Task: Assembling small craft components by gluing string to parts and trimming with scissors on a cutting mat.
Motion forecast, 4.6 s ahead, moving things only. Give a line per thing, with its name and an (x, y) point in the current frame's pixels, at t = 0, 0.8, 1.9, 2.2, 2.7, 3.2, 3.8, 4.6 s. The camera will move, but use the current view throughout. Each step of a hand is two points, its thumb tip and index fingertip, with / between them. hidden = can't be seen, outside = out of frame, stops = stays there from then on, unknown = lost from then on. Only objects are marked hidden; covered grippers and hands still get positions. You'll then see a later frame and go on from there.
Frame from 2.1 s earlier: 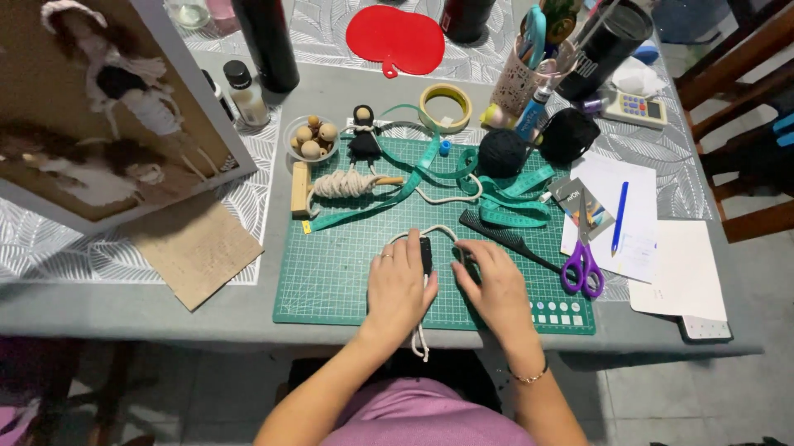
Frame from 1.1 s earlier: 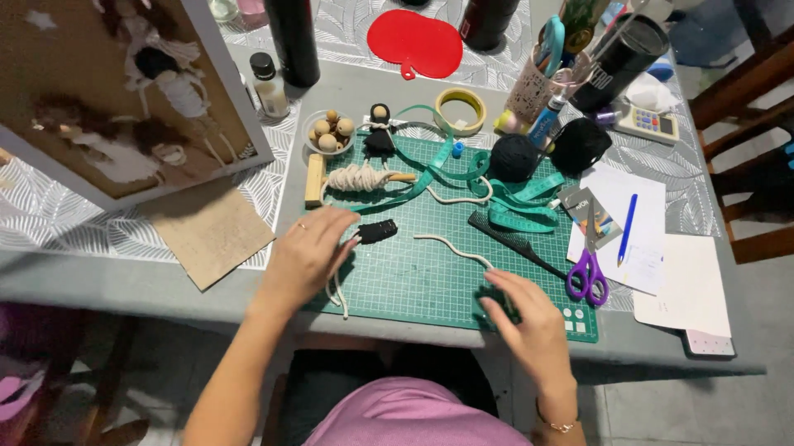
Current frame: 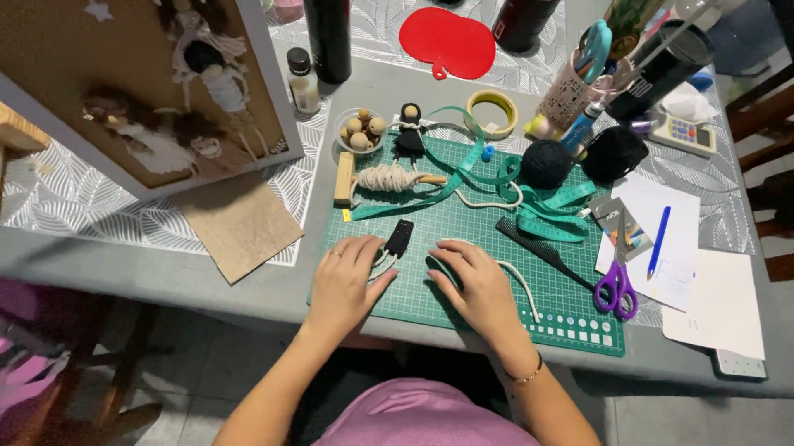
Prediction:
black knotted piece with white cord loop: (398, 239) (395, 240) (403, 238) (408, 239) (420, 239) (439, 232) (450, 232) (454, 231)
purple-handled scissors: (618, 273) (618, 273) (618, 273) (618, 273) (629, 266) (649, 302) (475, 327) (476, 290)
left hand: (393, 270)/(384, 242) (397, 249)/(396, 226) (395, 247)/(397, 234) (394, 250)/(395, 235) (408, 250)/(408, 236) (426, 251)/(428, 233) (435, 253)/(436, 235) (439, 247)/(443, 237)
right hand: (430, 276)/(430, 250) (408, 240)/(406, 235) (412, 254)/(416, 251) (440, 263)/(443, 260) (615, 294)/(630, 286) (614, 324)/(647, 308) (448, 355)/(486, 332) (451, 313)/(488, 295)

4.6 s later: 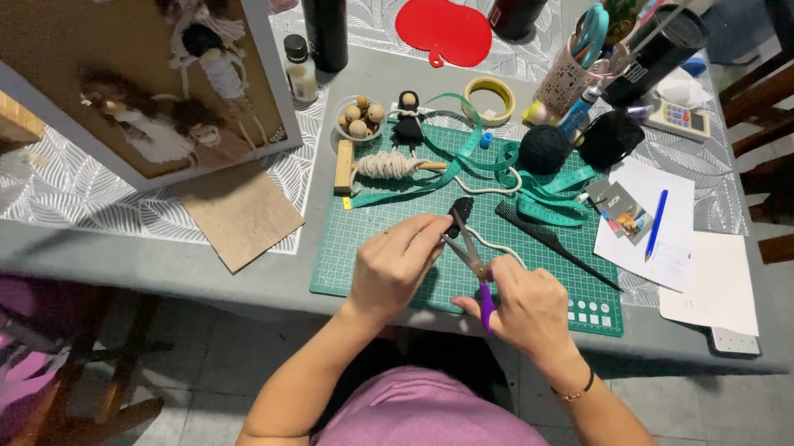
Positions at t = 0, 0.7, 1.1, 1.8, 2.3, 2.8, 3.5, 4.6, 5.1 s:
black knotted piece with white cord loop: (459, 216) (466, 211) (468, 211) (412, 225) (408, 233) stops
purple-handled scissors: (480, 275) (483, 265) (485, 265) (628, 279) (645, 280) stops
round dark navy yarn ball: (543, 149) (543, 149) (543, 149) (543, 149) (543, 149) (543, 149) (543, 149) (543, 149) (574, 136)
left hand: (445, 232)/(448, 222) (451, 228)/(450, 230) (453, 229)/(450, 230) (403, 236)/(405, 221) (401, 241)/(395, 222) (397, 238)/(393, 221) (398, 231)/(406, 228) (415, 280)/(419, 272) (449, 251)/(454, 250)
right hand: (456, 299)/(492, 281) (456, 286)/(491, 273) (459, 282)/(492, 273) (596, 293)/(632, 292) (482, 277)/(480, 257) (441, 274)/(450, 272) (405, 319)/(413, 311) (557, 177)/(565, 154) (550, 151)/(586, 108)

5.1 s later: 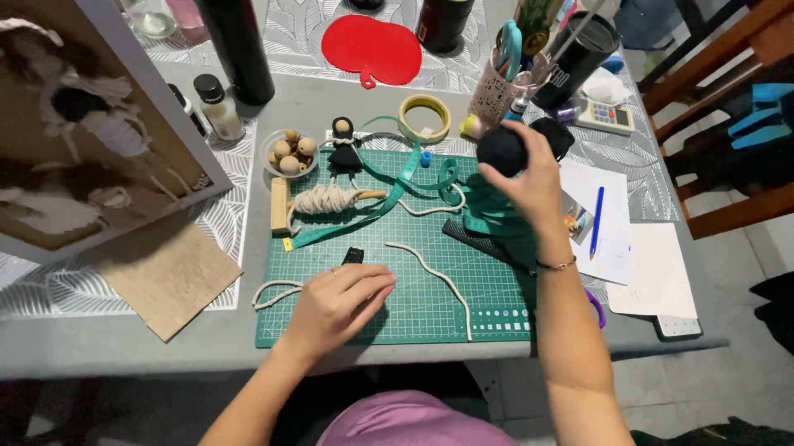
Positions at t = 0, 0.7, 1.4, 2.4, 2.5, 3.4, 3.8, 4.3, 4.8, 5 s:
round dark navy yarn ball: (501, 151) (545, 142) (512, 137) (477, 152) stops
black yarn strand: hidden hidden hidden hidden hidden (448, 256) (432, 284) (441, 253) (468, 231) (485, 223)
left hand: (387, 288)/(393, 286) (359, 253)/(363, 250) (326, 246)/(333, 244) (326, 251)/(331, 251) (325, 251)/(329, 251) (437, 297)/(438, 259) (408, 287)/(413, 281) (348, 280)/(351, 274) (350, 286)/(350, 282) (358, 285)/(361, 275)
right hand: (481, 167)/(508, 123) (548, 149)/(577, 121) (489, 156)/(530, 110) (477, 192)/(472, 185) (479, 190)/(473, 184) (453, 272)/(439, 266) (460, 283)/(458, 279) (528, 228)/(526, 224) (585, 171)/(578, 165) (613, 145)/(604, 143)

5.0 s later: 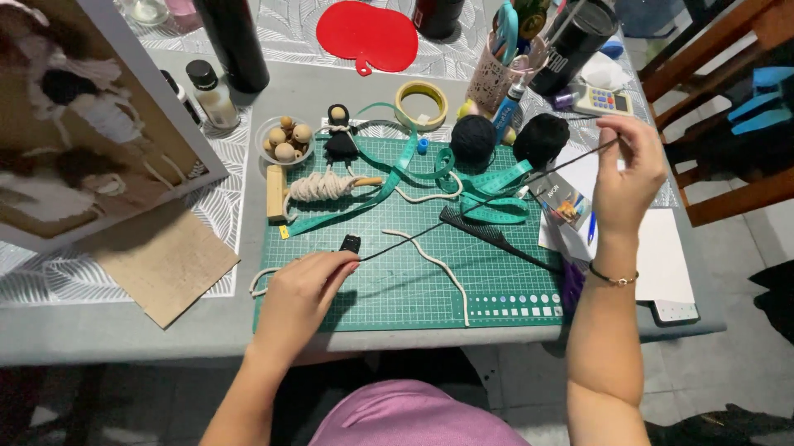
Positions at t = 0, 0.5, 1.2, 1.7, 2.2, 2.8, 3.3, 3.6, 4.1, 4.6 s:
short white cord: (438, 263) (438, 263) (454, 289) (438, 226) (433, 221) (434, 224) (440, 225) (439, 229) (452, 248) (448, 294)
black yarn strand: (478, 207) (474, 262) (446, 245) stops
left hand: (352, 271)/(354, 261) (383, 285)/(387, 274) (440, 276)/(444, 252) (428, 216)/(440, 233) (411, 200)/(424, 208) (407, 206)/(422, 211) (413, 210)/(425, 219) (415, 220)/(421, 226) (417, 246)/(430, 234) (411, 300)/(414, 295)
right hand: (607, 126)/(598, 125) (555, 253)/(552, 235) (460, 293)/(460, 288) (457, 259)/(461, 252) (468, 258)/(461, 238) (442, 262)/(458, 244) (451, 256)/(461, 249) (461, 253)/(471, 249) (480, 251)/(491, 249) (482, 293)/(489, 287)

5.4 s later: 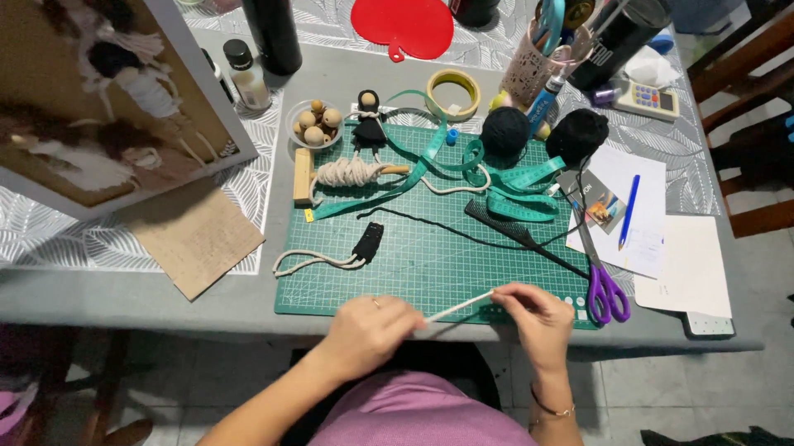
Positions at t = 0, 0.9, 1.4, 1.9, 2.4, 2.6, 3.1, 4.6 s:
short white cord: (459, 306) (456, 336) (424, 288) (420, 277) (427, 286) (424, 286) (420, 285) (414, 274)
left hand: (417, 320)/(416, 323) (431, 370)/(432, 370) (394, 283)/(397, 279) (416, 274)/(415, 271) (423, 286)/(422, 282) (419, 285)/(418, 281) (417, 276)/(414, 272) (426, 269)/(430, 262)
right hand: (493, 296)/(493, 292) (477, 306)/(479, 302) (456, 302)/(459, 293) (534, 181)/(532, 176) (522, 158)/(529, 159) (534, 156)/(540, 151) (574, 137)/(573, 132) (436, 259)/(437, 251)

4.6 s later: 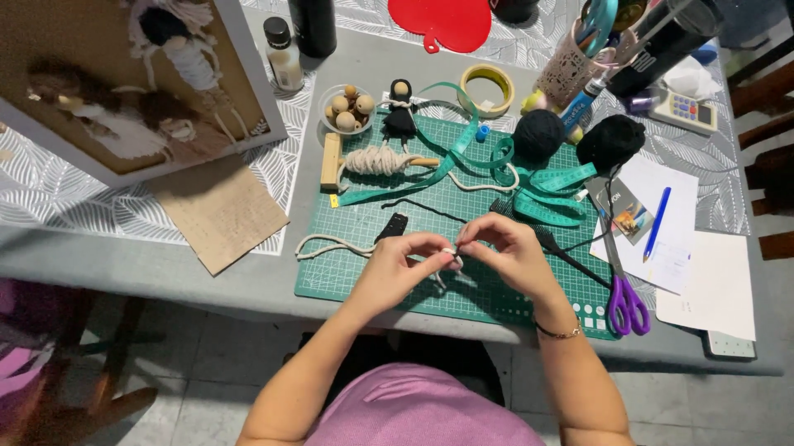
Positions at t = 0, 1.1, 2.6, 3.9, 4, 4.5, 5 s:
short white cord: (439, 263) (458, 258) (424, 219) (403, 204) (399, 208) (399, 212) (401, 216)
left hand: (452, 258)/(456, 252) (454, 245)/(454, 239) (416, 202)/(412, 197) (398, 200)/(397, 197) (394, 200)/(391, 197) (390, 214)/(389, 208) (389, 217)/(388, 212)
right hand: (461, 249)/(463, 241) (461, 248)/(460, 245) (415, 211)/(426, 202) (415, 208)/(413, 204) (410, 209)/(410, 205) (410, 217)/(411, 213) (407, 230)/(410, 220)

